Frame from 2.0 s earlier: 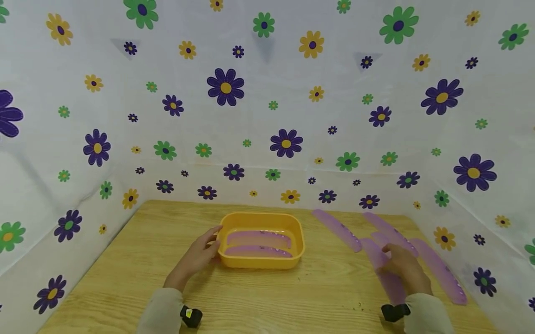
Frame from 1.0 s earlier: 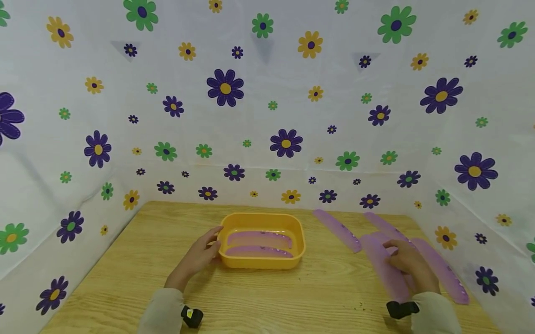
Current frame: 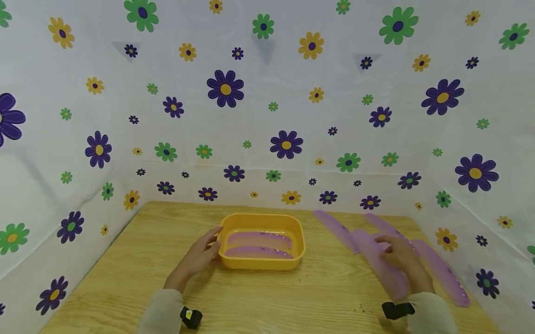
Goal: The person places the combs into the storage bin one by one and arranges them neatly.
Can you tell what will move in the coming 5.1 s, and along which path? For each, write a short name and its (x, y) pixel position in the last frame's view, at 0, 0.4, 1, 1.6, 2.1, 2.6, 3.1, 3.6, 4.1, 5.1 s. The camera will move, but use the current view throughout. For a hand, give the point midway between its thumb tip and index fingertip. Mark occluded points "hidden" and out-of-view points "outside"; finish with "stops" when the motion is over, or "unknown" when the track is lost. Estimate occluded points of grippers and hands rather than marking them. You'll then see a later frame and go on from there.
translucent purple comb: (380, 262) (377, 263) (375, 263) (370, 260) (369, 258) (359, 254) (346, 244) (332, 237) (317, 231) (289, 232)
right hand: (377, 244) (374, 243) (370, 243) (366, 242) (363, 239) (353, 237) (341, 228) (329, 223) (314, 218) (287, 221)

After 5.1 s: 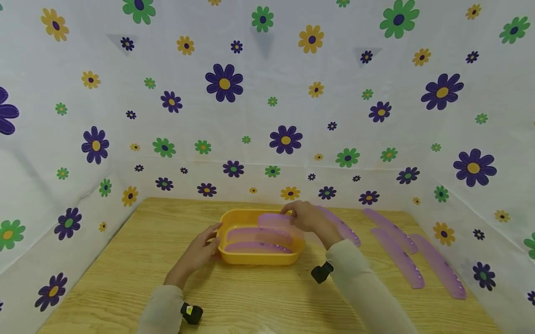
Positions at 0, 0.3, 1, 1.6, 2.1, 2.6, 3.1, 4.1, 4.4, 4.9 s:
translucent purple comb: (289, 228) (283, 229) (273, 230) (260, 233) (259, 237) (257, 240) (257, 241) stops
right hand: (287, 216) (281, 217) (271, 219) (264, 221) (259, 227) (257, 231) (257, 234) (258, 235) stops

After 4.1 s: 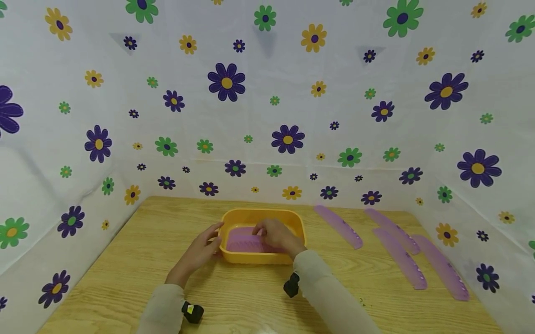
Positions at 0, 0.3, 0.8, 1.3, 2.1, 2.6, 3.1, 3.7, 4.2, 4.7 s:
right hand: (260, 235) (260, 236) (260, 238) (262, 235) (285, 226) (306, 224) (320, 223) (330, 224) (339, 224) (340, 221)

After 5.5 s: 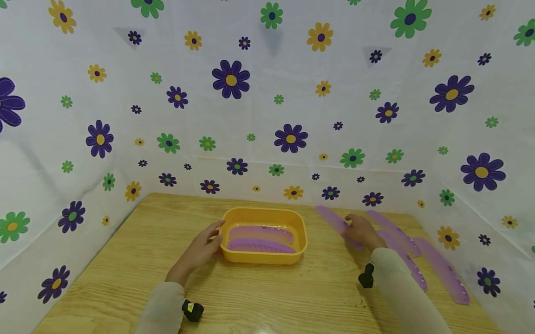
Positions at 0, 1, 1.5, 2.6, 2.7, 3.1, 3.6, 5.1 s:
translucent purple comb: (340, 225) (337, 225) (339, 225) (331, 217) (330, 217) (330, 215) (325, 212) (303, 216)
right hand: (344, 224) (346, 220) (346, 219) (337, 211) (337, 211) (336, 210) (333, 208) (313, 209)

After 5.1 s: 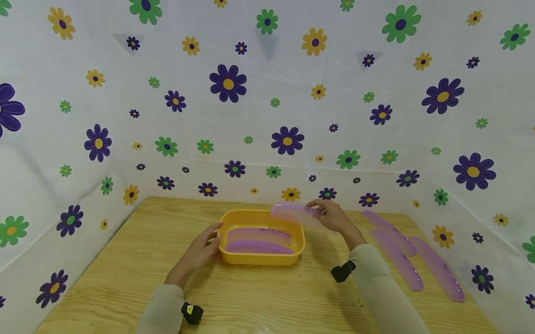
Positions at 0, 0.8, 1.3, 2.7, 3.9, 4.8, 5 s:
translucent purple comb: (300, 216) (290, 218) (284, 219) (267, 223) (259, 228) stops
right hand: (311, 210) (302, 211) (296, 212) (274, 215) (266, 219) (266, 223) (267, 223)

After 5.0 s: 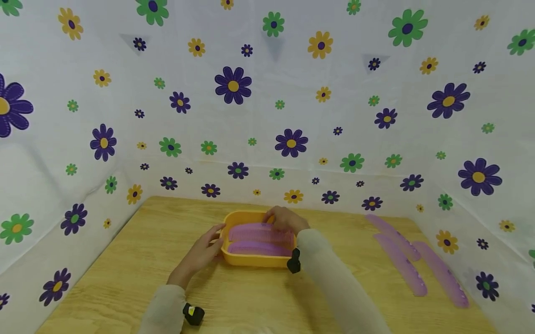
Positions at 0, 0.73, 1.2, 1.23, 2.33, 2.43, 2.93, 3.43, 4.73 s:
right hand: (270, 225) (270, 227) (272, 227) (272, 227) (275, 226) (276, 226) (286, 223) (303, 225) (380, 244)

